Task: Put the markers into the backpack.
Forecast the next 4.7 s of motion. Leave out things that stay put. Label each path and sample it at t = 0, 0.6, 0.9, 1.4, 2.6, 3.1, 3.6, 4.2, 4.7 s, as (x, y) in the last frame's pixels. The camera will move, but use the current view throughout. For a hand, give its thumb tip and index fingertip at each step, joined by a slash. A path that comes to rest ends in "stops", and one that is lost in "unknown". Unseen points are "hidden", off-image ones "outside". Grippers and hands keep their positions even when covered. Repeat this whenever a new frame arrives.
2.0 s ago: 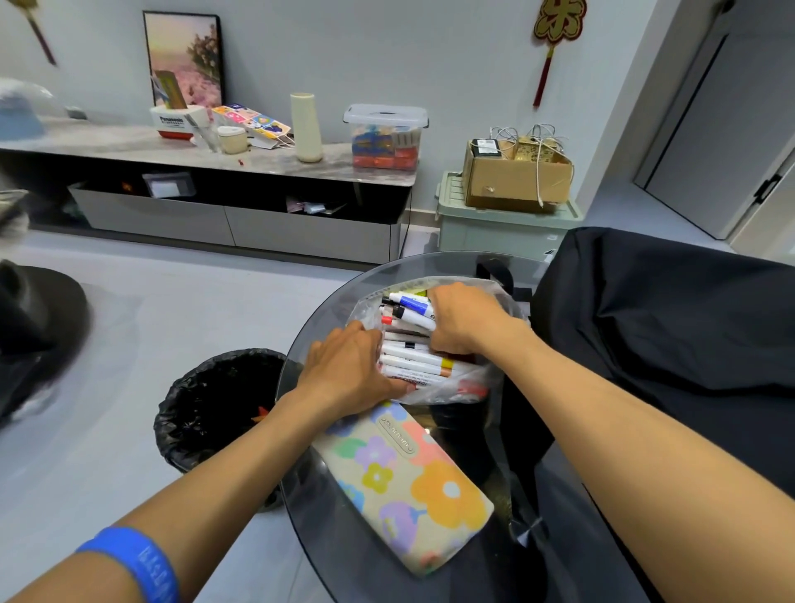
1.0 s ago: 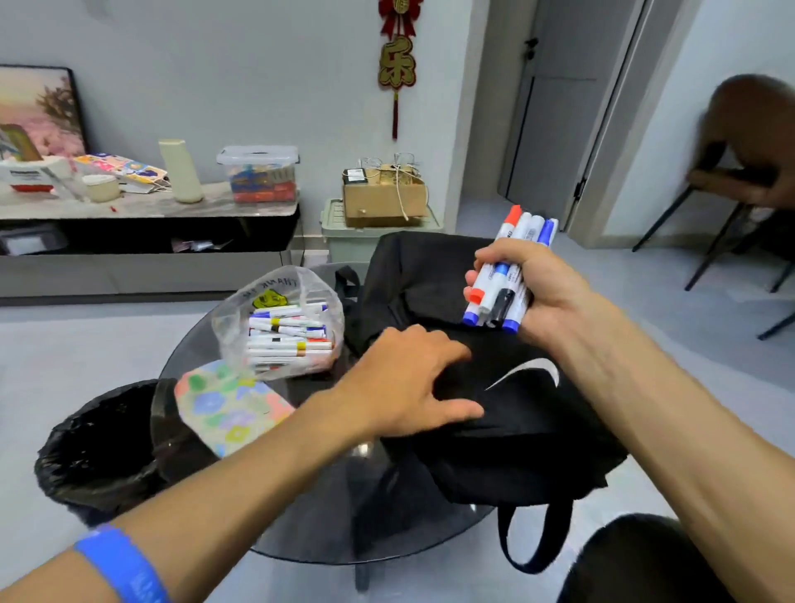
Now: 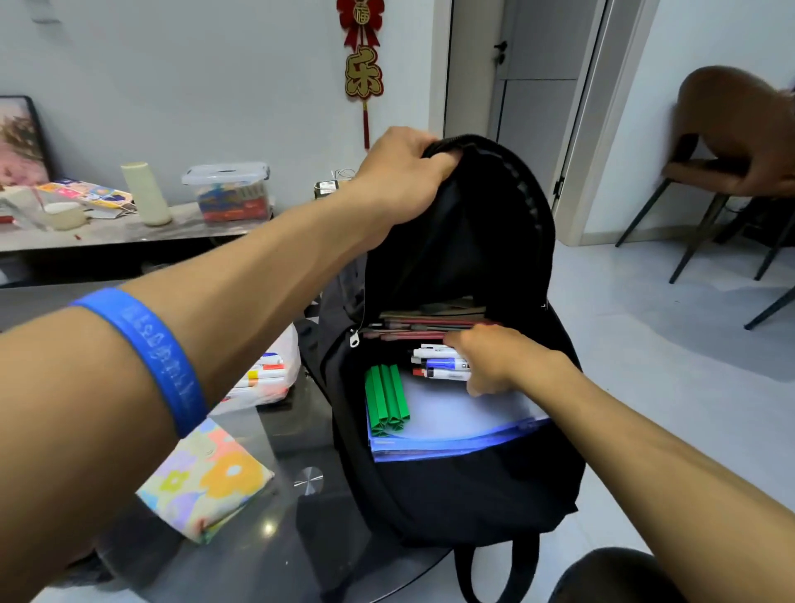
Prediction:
bunch of white markers: (447, 362) (454, 378) (449, 372) (407, 379) stops
bunch of white markers: (261, 372) (261, 372) (261, 372) (261, 372) (234, 364) (236, 354) (239, 354) (298, 274) (544, 292)
clear plastic bag with smiley face: (267, 370) (267, 370) (267, 370) (267, 370) (211, 353) (229, 351) (239, 358) (221, 357) (221, 357)
black Nike backpack: (450, 367) (449, 373) (446, 374) (463, 383) (403, 320) (403, 320) (403, 320) (403, 320) (461, 390)
left hand: (457, 151)/(457, 178) (456, 164)/(456, 192) (443, 173)/(439, 207) (378, 300)/(365, 304) (205, 394)/(197, 357) (208, 394)/(196, 351) (209, 392)/(208, 374) (276, 360)/(268, 350) (420, 275)/(418, 305)
right hand: (478, 381)/(464, 360) (474, 393)/(460, 346) (494, 392)/(467, 362) (401, 368)/(411, 370) (244, 384)/(239, 351) (254, 371)/(246, 345) (252, 373)/(247, 344) (272, 286)/(281, 261) (514, 334)/(506, 292)

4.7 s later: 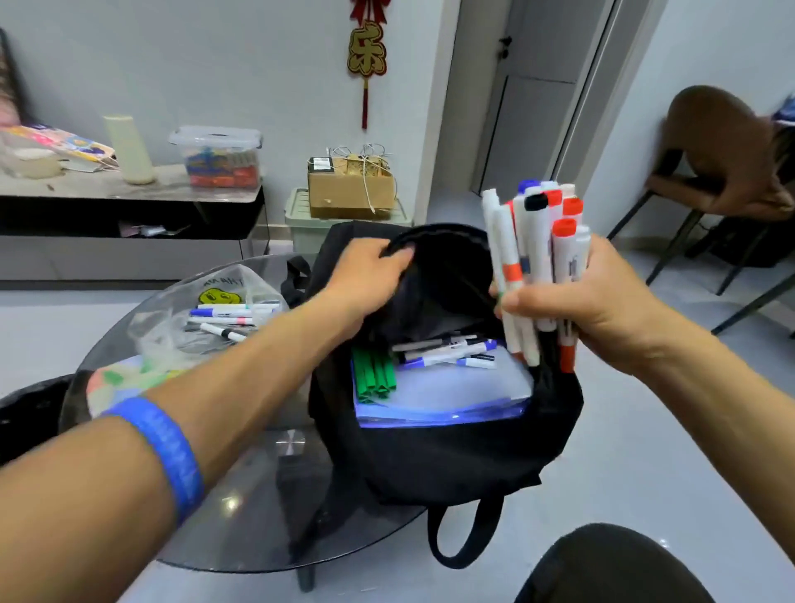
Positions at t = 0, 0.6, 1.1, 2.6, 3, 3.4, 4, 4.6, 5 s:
bunch of white markers: (538, 271) (427, 353) hidden hidden hidden hidden hidden (439, 394) (439, 394)
bunch of white markers: (231, 320) (231, 320) (231, 320) (233, 307) (250, 297) (293, 254) (450, 275) (432, 358) (421, 358)
clear plastic bag with smiley face: (211, 318) (211, 318) (211, 318) (218, 329) (231, 331) (234, 335) (263, 354) stops
black Nike backpack: (445, 367) (441, 351) (436, 361) (351, 325) (351, 325) (351, 325) (421, 363) (444, 350) (444, 365)
left hand: (418, 250)/(414, 279) (432, 169)/(418, 199) (425, 331)/(416, 316) (207, 356)/(211, 339) (218, 353)/(216, 338) (199, 338)/(213, 338) (411, 433)/(413, 368) (426, 149)/(425, 179) (406, 200)/(408, 226)
right hand: (509, 305)/(504, 268) (445, 372)/(434, 336) (417, 395)/(419, 390) (233, 330)/(227, 316) (226, 326)/(222, 321) (248, 262)/(253, 261) (403, 269)/(413, 276) (436, 372)/(444, 359) (437, 416)/(440, 375)

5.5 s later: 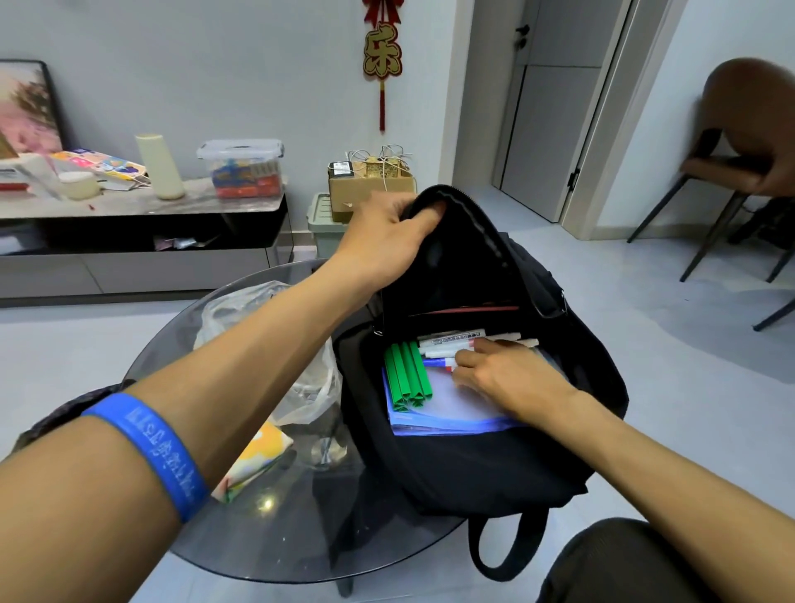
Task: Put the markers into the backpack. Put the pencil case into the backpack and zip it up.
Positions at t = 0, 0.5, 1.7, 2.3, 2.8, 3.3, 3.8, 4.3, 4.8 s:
bunch of white markers: (462, 349) (461, 361) (471, 365) (471, 365) (471, 365) (471, 365) hidden hidden hidden
clear plastic bag with smiley face: (288, 363) (288, 363) (288, 363) (288, 363) (288, 363) (288, 363) (288, 363) (218, 354) (198, 359)
floral pencil case: (253, 455) (253, 455) (253, 455) (236, 461) (437, 322) (444, 300) hidden hidden hidden
black Nike backpack: (482, 367) (480, 374) (450, 352) (468, 363) (478, 346) (481, 346) (474, 357) (476, 349) (439, 351)
left hand: (441, 204)/(438, 237) (419, 236)/(407, 268) (396, 309)/(376, 322) (387, 268)/(387, 285) (466, 107)/(473, 121) (463, 140)/(467, 152) (380, 349)/(391, 346) (317, 339)/(335, 318) (160, 356)/(173, 346)
right hand: (481, 379)/(471, 369) (497, 369)/(480, 346) (316, 459)/(344, 464) (276, 505)/(270, 480) (539, 340)/(522, 320) (523, 316)/(505, 303) (503, 446)/(485, 449) (370, 351)/(375, 355) (357, 348)/(361, 353)

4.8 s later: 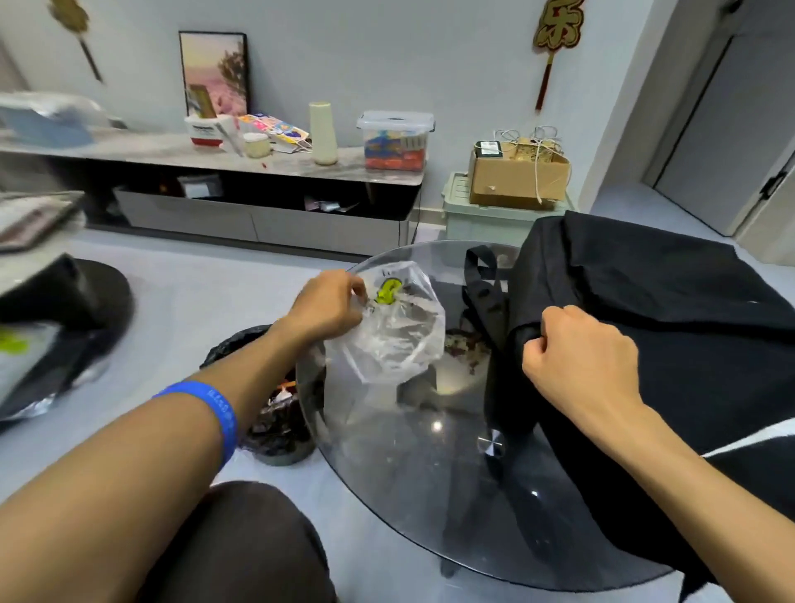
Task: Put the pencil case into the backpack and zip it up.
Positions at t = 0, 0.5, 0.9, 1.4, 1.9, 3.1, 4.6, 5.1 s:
clear plastic bag with smiley face: (390, 323) (268, 367) (283, 368) stops
black Nike backpack: (658, 373) (608, 370) (645, 377) (693, 385) (698, 382) (712, 396) (592, 372) (612, 388)
left hand: (342, 311)/(352, 304) (256, 358)/(273, 357) (301, 327)/(306, 331) (543, 341)/(516, 335) (536, 333)/(533, 340) (551, 311)/(573, 319) (457, 326)/(443, 335) (483, 324)/(466, 340)
right hand: (547, 347)/(556, 354) (521, 348)/(528, 354) (524, 352)/(541, 366) (570, 359)/(574, 348) (554, 340)/(560, 336) (646, 427)/(649, 459) (455, 388)/(465, 433) (540, 455)/(590, 529)

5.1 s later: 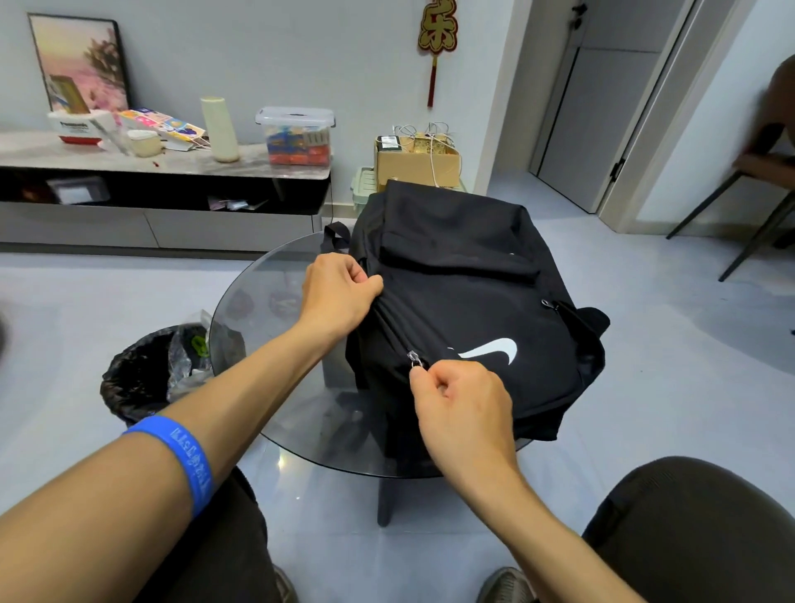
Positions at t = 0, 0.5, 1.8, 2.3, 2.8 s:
black Nike backpack: (470, 313) (475, 319) (463, 315) (421, 305) (393, 294)
left hand: (375, 281)/(362, 296) (372, 313)/(394, 316) (407, 276)/(400, 266) (333, 309)/(326, 302) (329, 287)/(307, 269)
right hand: (417, 367)/(450, 405) (436, 355)/(476, 390) (562, 307)/(571, 340) (488, 322)/(481, 315) (474, 295)/(494, 304)

